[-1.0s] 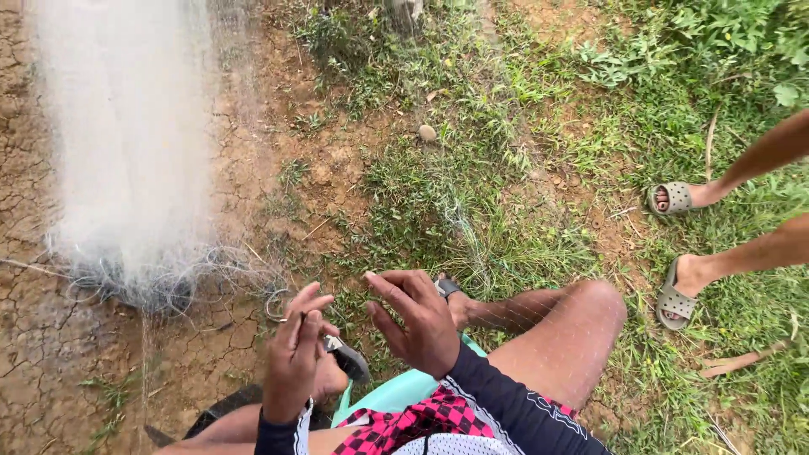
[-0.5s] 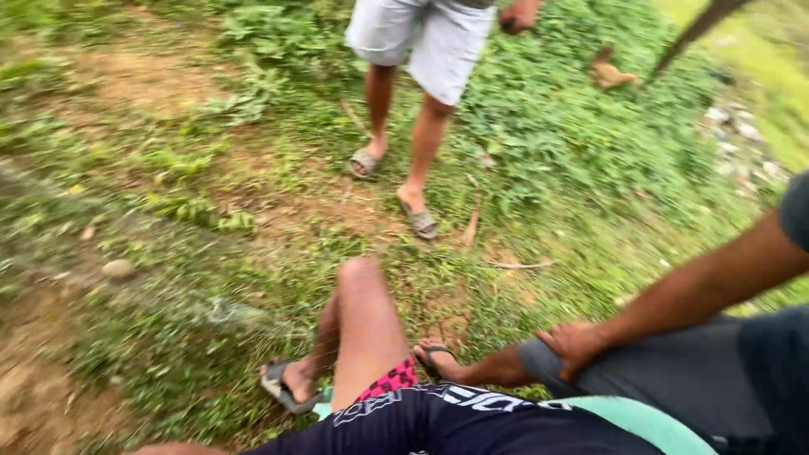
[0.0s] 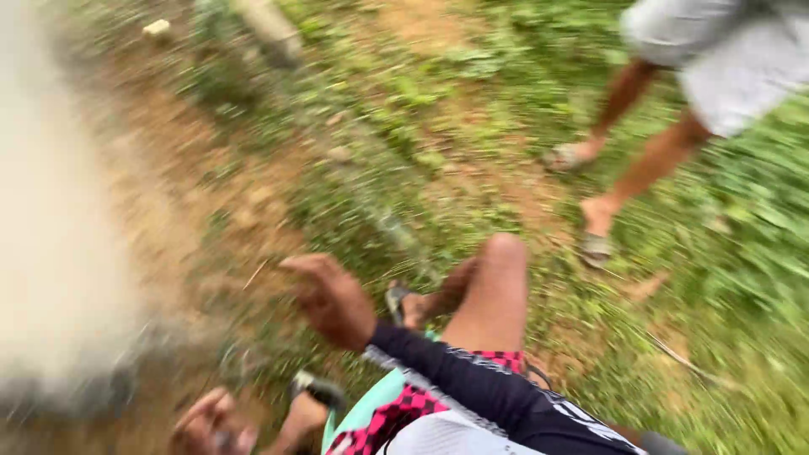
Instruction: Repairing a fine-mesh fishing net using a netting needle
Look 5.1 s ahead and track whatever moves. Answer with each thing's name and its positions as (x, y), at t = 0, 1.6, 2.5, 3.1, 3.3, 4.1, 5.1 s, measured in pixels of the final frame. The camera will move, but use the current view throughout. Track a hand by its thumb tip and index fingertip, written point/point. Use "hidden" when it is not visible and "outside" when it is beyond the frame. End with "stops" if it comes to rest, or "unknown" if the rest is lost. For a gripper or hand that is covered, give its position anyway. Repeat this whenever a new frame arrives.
fine-mesh fishing net: (373, 234) (403, 208) (402, 225) (402, 223) (399, 222) (369, 226) (374, 228)
small dark netting tool: hidden hidden hidden (293, 269) (304, 282) (284, 339) hidden
left hand: (191, 443)/(217, 406) (298, 389)/(282, 453) (424, 354)/(435, 331) (311, 259)/(307, 229) (331, 264)/(314, 236) (303, 311)/(304, 300) (343, 270)/(344, 272)
right hand: (308, 296)/(286, 269) (319, 251)/(315, 247) (346, 248)/(341, 256) (366, 230)/(356, 232) (367, 227)/(357, 230) (338, 252)/(352, 238) (350, 255)/(350, 250)

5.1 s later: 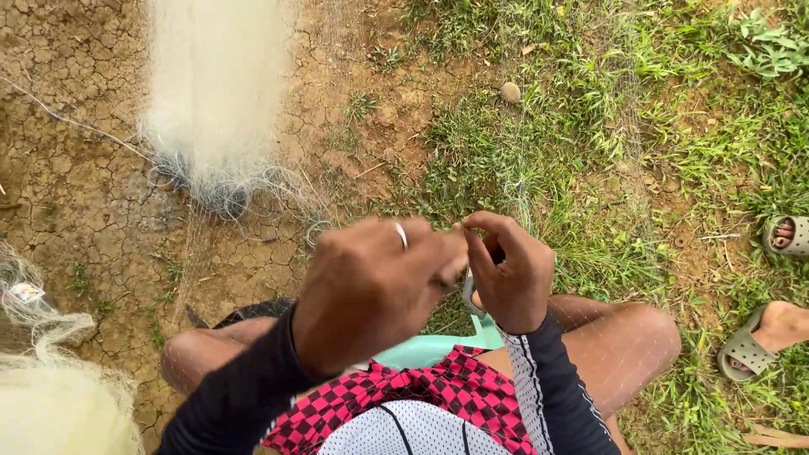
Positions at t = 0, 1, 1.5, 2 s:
fine-mesh fishing net: (512, 221) (553, 233) (545, 243) (534, 247)
small dark netting tool: hidden (453, 221) (380, 298) (376, 272)
left hand: (451, 255)/(451, 260) (465, 232)/(472, 207) (417, 289)/(425, 276) (403, 254)/(411, 243)
right hand: (466, 230)/(469, 226) (498, 227)/(494, 224) (467, 235)/(473, 223) (444, 253)/(456, 229)

